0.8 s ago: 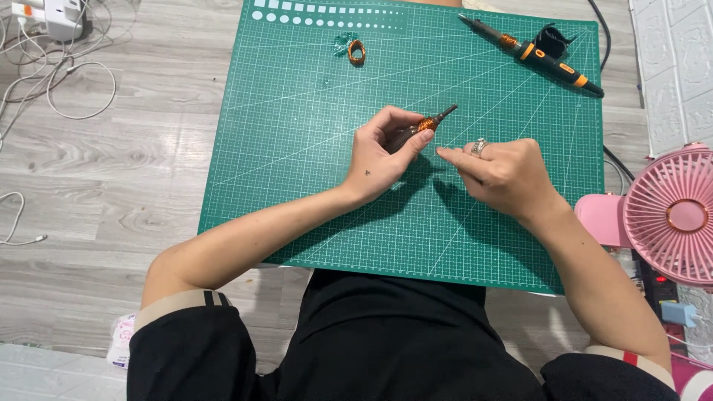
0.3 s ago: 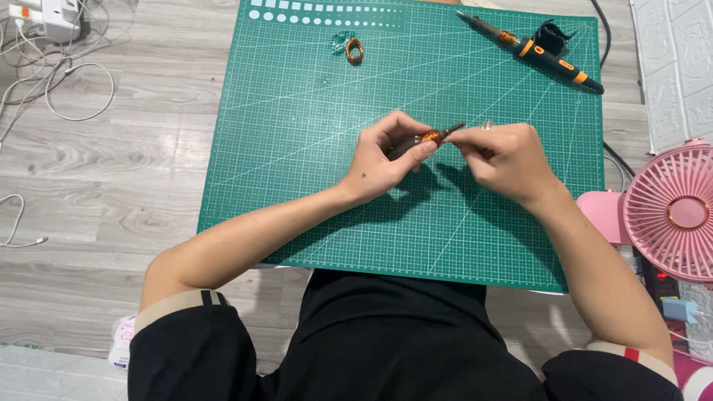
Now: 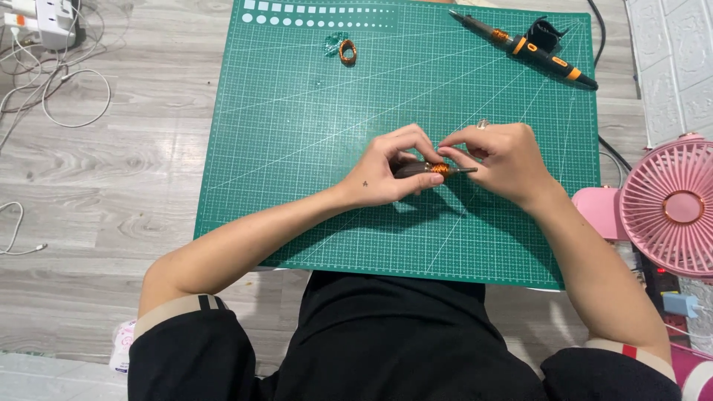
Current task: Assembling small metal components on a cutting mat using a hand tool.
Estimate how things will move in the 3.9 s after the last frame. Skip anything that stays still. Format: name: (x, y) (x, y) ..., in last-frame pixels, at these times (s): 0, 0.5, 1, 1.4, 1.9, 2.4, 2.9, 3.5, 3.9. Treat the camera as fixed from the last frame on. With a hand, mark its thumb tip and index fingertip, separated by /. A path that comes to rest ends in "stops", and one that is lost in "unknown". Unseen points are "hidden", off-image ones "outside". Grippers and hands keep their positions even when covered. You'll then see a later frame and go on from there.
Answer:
dark metal-tipped tool with copper wire coil: (433, 169) (439, 180) (431, 159) (417, 133) (434, 169) (437, 183) (441, 193) (434, 168) (431, 160)
left hand: (440, 179)/(440, 162) (446, 192)/(444, 166) (439, 163)/(433, 152) (422, 137)/(418, 127) (438, 174)/(438, 159) (445, 192)/(442, 168) (447, 206)/(446, 186) (443, 178)/(440, 164) (436, 164)/(434, 152)
right hand: (446, 145)/(446, 147) (452, 151)/(473, 153) (450, 154)/(464, 162) (455, 150)/(439, 158) (453, 152)/(434, 153) (446, 156)/(459, 161) (448, 164)/(497, 175) (453, 167)/(488, 182) (463, 159)/(473, 168)

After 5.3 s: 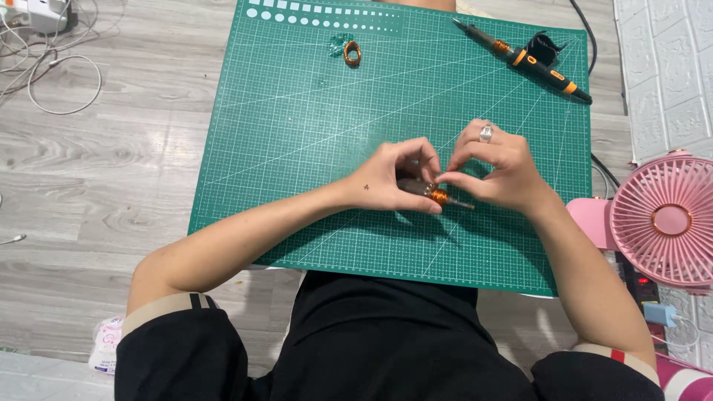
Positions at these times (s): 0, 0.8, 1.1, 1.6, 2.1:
dark metal-tipped tool with copper wire coil: (433, 193) (437, 175) (440, 164) (423, 150) (431, 150)
left hand: (436, 210)/(437, 175) (439, 182)/(447, 165) (439, 162)/(454, 148) (441, 162)/(449, 141) (437, 162)/(449, 136)
right hand: (440, 173)/(451, 173) (451, 154)/(463, 155) (460, 143)/(470, 149) (458, 140)/(465, 147) (454, 147)/(466, 141)

